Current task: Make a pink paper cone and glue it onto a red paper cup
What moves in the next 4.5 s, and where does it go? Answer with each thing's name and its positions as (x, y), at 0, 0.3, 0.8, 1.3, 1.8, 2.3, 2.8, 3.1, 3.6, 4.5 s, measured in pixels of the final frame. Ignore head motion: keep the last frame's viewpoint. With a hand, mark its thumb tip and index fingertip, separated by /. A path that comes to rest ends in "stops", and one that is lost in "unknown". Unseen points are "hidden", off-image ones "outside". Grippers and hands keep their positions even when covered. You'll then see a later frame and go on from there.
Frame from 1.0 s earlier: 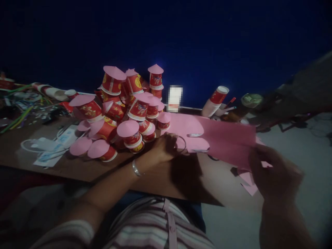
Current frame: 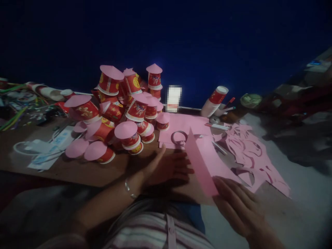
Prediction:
pink paper sheet with round cutouts: (207, 164) (187, 177) (177, 180) (184, 194) (169, 181) (170, 180) (178, 162) (180, 155) (181, 149) (183, 149)
black-handled scissors: (211, 153) (211, 153) (211, 153) (211, 153) (212, 151) (218, 156) (246, 131) (258, 128) (187, 178) (190, 174)
left hand: (166, 142)/(191, 159) (176, 154)/(181, 157) (168, 166)/(170, 162) (168, 186)/(164, 190) (156, 168)/(156, 165) (161, 170)/(166, 164) unknown
right hand: (219, 201)/(212, 200) (203, 198)/(191, 191) (221, 151)/(218, 146) (219, 152)/(214, 148) (218, 154)/(211, 150) (222, 161)/(218, 155) (233, 142)/(235, 139) (240, 124)/(239, 119) (193, 194)/(182, 197) (187, 182)/(178, 185)

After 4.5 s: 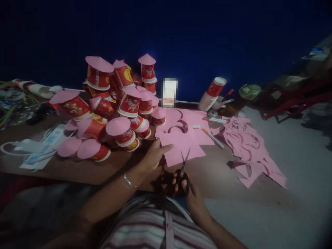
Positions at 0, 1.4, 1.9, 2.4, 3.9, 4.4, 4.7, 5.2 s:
left hand: (176, 145)/(174, 138) (176, 148)/(174, 145) (176, 148)/(173, 145) (176, 148)/(173, 146) (175, 150)/(173, 142) (175, 150)/(173, 138) (173, 150)/(172, 142) (171, 150)/(171, 142)
right hand: (182, 177)/(174, 180) (180, 177)/(175, 181) (179, 176)/(176, 184) stops

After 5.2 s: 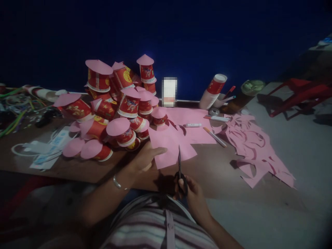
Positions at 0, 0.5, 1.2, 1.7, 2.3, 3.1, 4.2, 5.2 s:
pink paper sheet with round cutouts: (174, 145) (173, 145) (176, 145) (179, 146) (180, 147) (181, 148) stops

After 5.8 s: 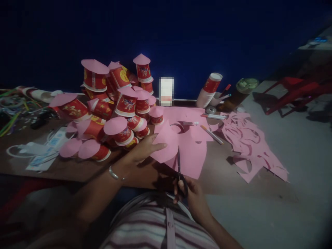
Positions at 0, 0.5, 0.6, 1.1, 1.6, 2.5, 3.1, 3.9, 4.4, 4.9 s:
left hand: (171, 145)/(169, 140) (173, 146)/(172, 143) (173, 148)/(172, 144) (174, 152)/(173, 147) unknown

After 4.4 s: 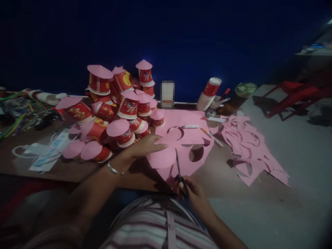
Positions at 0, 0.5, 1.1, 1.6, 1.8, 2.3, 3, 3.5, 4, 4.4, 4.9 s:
pink paper sheet with round cutouts: (182, 154) (181, 154) (181, 155) (181, 156) (181, 157) (181, 160) (181, 163) (180, 165) (180, 165) (185, 161) (182, 158)
black-handled scissors: (180, 176) (181, 175) (180, 175) (181, 174) (181, 174) (181, 175) (182, 175) (182, 174) (182, 173) (185, 167) (181, 170)
left hand: (170, 148)/(167, 149) (169, 147)/(165, 149) (168, 149)/(165, 149) (169, 149)/(164, 151) (169, 151)/(164, 152) (169, 152)/(165, 153) (168, 150)/(161, 149) (169, 151)/(157, 148) (168, 149)/(165, 146) (166, 154)/(169, 147) (171, 149)/(166, 157)
right hand: (178, 181)/(177, 189) (180, 181)/(179, 190) (179, 181)/(179, 188) (179, 180)/(180, 189) (179, 179)/(180, 188) (179, 180)/(183, 190) (180, 180)/(184, 190) (181, 179)/(184, 191) (182, 178)/(184, 188) (184, 172)/(184, 181) (178, 174)/(180, 182)

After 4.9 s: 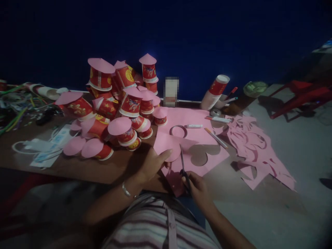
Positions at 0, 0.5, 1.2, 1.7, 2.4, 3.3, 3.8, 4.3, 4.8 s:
pink paper sheet with round cutouts: (185, 159) (185, 158) (185, 158) (185, 158) (184, 156) (180, 152) stops
black-handled scissors: (184, 172) (184, 170) (184, 171) (183, 171) (182, 174) (188, 152) (188, 152) (189, 154) (200, 165)
left hand: (174, 150)/(168, 158) (175, 150)/(168, 154) (172, 150)/(168, 155) (171, 152)/(167, 151) (169, 144)/(165, 145) (168, 141)/(164, 149) (168, 141)/(164, 148) (168, 139)/(164, 141) (168, 138)/(164, 140)
right hand: (181, 176)/(182, 184) (180, 175)/(182, 182) (182, 177)/(184, 185) (180, 176)/(181, 184) (182, 179)/(184, 185) (183, 93)/(173, 86) (187, 103)/(184, 99) (199, 159)/(195, 154) (204, 170)/(196, 162)

